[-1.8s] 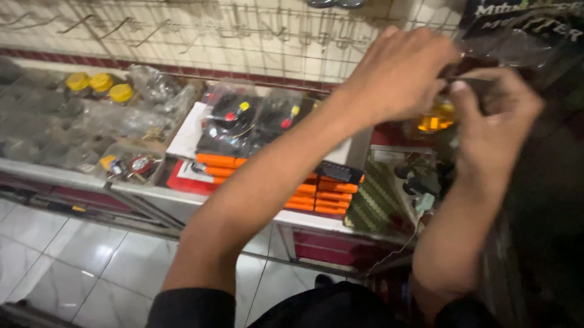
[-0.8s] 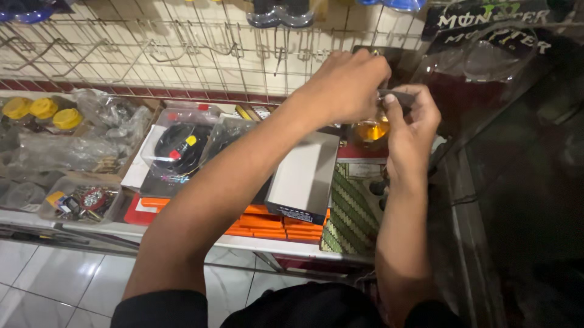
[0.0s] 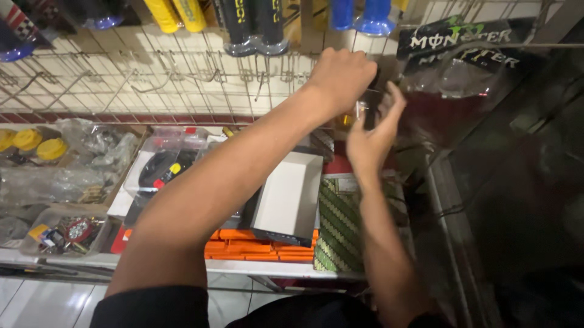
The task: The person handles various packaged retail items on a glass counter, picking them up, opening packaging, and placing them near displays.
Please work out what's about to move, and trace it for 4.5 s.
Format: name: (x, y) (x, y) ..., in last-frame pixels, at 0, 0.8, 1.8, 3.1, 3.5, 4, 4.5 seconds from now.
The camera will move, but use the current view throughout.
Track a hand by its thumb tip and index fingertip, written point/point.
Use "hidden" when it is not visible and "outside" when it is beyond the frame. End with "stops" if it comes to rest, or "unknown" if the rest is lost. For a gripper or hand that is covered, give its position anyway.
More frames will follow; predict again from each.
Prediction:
amber part in black-carded blister pack: (356, 111) (350, 112) (286, 149) stops
left hand: (353, 98)/(360, 78) (350, 92)/(350, 72) (250, 201)/(246, 158) outside outside unknown
right hand: (360, 111)/(388, 85) (329, 121)/(355, 98) (304, 222)/(315, 202) outside unknown

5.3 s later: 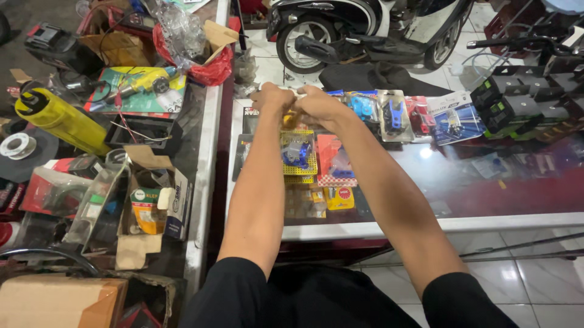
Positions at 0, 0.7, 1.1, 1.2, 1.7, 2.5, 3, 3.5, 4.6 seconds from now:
gold part in red-and-white checkered pack with black header: (290, 117) (359, 82) (452, 223) (476, 255) outside hidden hidden hidden hidden
left hand: (288, 97)/(275, 95) (354, 58)/(342, 29) (465, 194)/(466, 179) (503, 231)/(499, 216) outside unknown
right hand: (295, 106)/(295, 92) (398, 72)/(416, 45) (492, 221)/(508, 208) (520, 265)/(538, 253) outside unknown

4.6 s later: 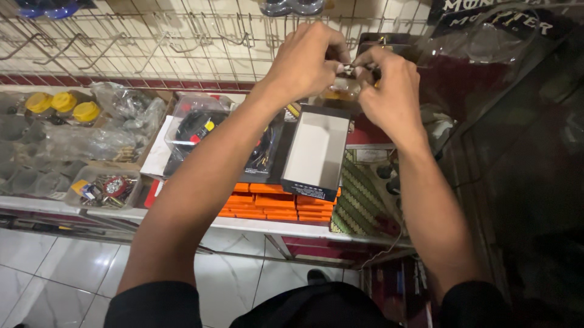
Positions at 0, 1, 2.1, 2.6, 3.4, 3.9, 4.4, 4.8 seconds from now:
gold part in red-and-white checkered pack with black header: (340, 87) (337, 73) (337, 60) (341, 59) (269, 80) hidden hidden hidden
left hand: (334, 65)/(341, 60) (329, 62)/(332, 41) (329, 30)/(329, 30) (323, 56)/(324, 40) (231, 121)/(228, 84) outside outside outside
right hand: (361, 72)/(361, 62) (359, 68)/(358, 42) (341, 86)/(329, 62) (345, 90)/(337, 64) (358, 97)/(353, 82) (111, 325)/(83, 320) outside outside

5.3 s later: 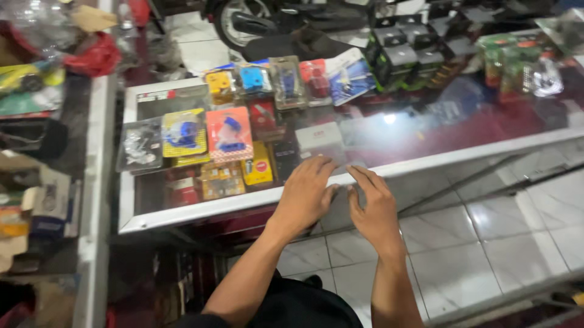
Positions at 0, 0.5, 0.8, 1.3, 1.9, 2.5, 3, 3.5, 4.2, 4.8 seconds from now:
gold part in blister pack with blue header: (220, 84) (220, 84) (220, 84) (209, 78) (241, 81) (353, 218) outside outside hidden hidden
left hand: (334, 187)/(335, 162) (213, 111)/(205, 99) (197, 67)/(182, 72) (206, 76)/(198, 83) (223, 89)/(206, 78) (352, 206)/(352, 199) outside outside unknown
right hand: (350, 186)/(349, 164) (249, 112)/(243, 94) (217, 82)/(211, 65) (210, 79)/(209, 70) (244, 62)/(244, 54) (365, 210)/(369, 209) outside outside unknown

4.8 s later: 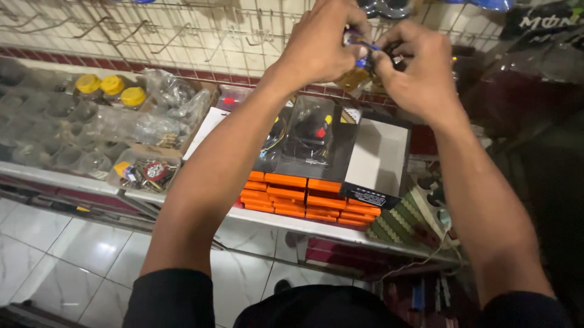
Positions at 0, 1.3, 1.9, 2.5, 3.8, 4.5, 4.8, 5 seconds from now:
gold part in blister pack with blue header: (357, 71) (350, 80) (348, 81) (347, 80) (363, 52) (349, 62) stops
left hand: (363, 51)/(360, 34) (349, 65)/(347, 55) (352, 60)/(344, 51) (342, 57)/(342, 48) (342, 54)/(344, 34) (328, 84)/(328, 45) (301, 143)/(290, 102) (256, 215)/(228, 182)
right hand: (380, 55)/(381, 48) (365, 64)/(367, 56) (363, 60)/(365, 56) (364, 60)/(362, 53) (355, 92)/(356, 76) (364, 117)/(359, 80) (337, 193)/(320, 149) (302, 255)/(277, 226)

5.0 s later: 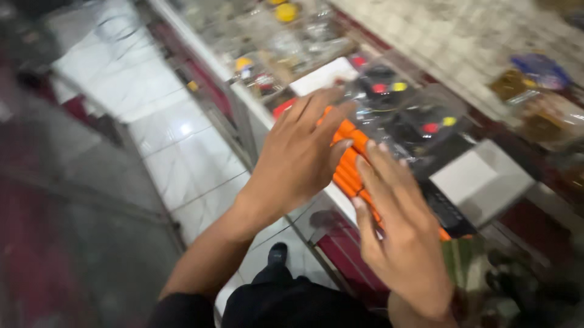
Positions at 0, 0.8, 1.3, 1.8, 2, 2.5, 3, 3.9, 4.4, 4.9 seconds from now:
left hand: (346, 147)/(350, 105) (111, 317)/(76, 305) outside outside outside outside outside unknown
right hand: (360, 199)/(363, 160) (126, 315)/(106, 293) outside outside outside outside outside unknown

